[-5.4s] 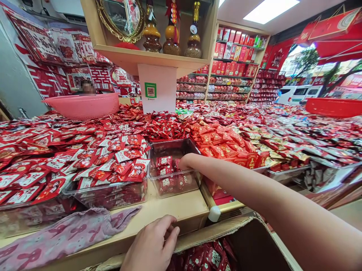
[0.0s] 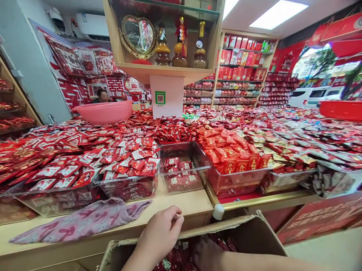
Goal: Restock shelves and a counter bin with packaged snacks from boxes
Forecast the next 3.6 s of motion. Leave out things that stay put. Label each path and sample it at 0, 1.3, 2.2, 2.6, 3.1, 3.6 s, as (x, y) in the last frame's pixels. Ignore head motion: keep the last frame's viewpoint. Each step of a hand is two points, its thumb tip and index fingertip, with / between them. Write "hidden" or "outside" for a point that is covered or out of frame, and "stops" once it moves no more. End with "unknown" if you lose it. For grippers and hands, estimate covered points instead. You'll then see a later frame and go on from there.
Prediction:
red candy packets with white characters: hidden (178, 209) (184, 210) (183, 206) (183, 210) (189, 156)
left hand: (181, 217)/(184, 218) (189, 214)/(188, 202) (185, 207)/(186, 198) (186, 210)/(185, 197) (184, 211)/(179, 192) (178, 201)/(178, 197)
right hand: (200, 266)/(196, 267) (185, 197)/(187, 201) (194, 199)/(187, 194) (189, 200)/(185, 199) (185, 200)/(183, 188) (189, 153)/(194, 155)

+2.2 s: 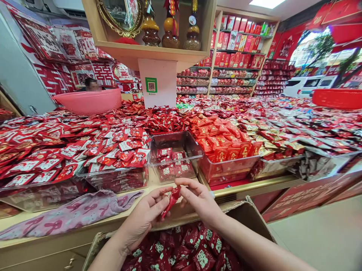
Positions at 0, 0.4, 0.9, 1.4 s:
red candy packets with white characters: (171, 200) (171, 196) (171, 200) (178, 146)
left hand: (172, 197)/(175, 188) (174, 200)/(173, 187) (172, 200)/(168, 183) (166, 192)/(167, 187)
right hand: (181, 189)/(176, 184) (177, 190)/(174, 189) (172, 190)/(172, 178) (178, 143)/(184, 145)

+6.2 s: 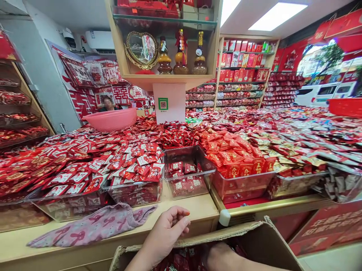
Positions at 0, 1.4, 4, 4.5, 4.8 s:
red candy packets with white characters: hidden (187, 214) (190, 170) (189, 167) (188, 166)
left hand: (190, 217)/(191, 215) (182, 203)/(186, 203) (192, 221)/(196, 223) stops

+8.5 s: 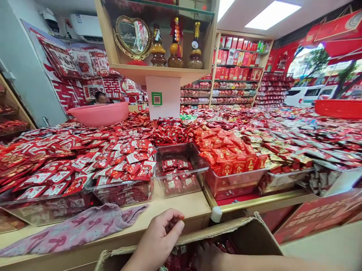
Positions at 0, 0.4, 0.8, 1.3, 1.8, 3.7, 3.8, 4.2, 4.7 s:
left hand: (184, 221)/(186, 222) (184, 217)/(185, 217) (179, 214)/(185, 216) (183, 210)/(181, 227) (189, 224)/(188, 218) (183, 221)/(186, 220) (183, 221)/(186, 220) (184, 222)/(187, 222) (184, 223)/(188, 224)
right hand: outside outside (180, 216)/(183, 214) (184, 214)/(179, 203) (187, 211)/(188, 208) unknown

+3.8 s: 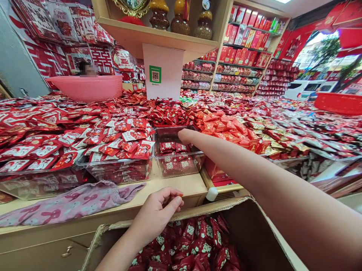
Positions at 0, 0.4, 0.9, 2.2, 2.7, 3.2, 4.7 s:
right hand: (175, 148)/(176, 145) (189, 152)/(185, 150) (180, 152)/(177, 148) unknown

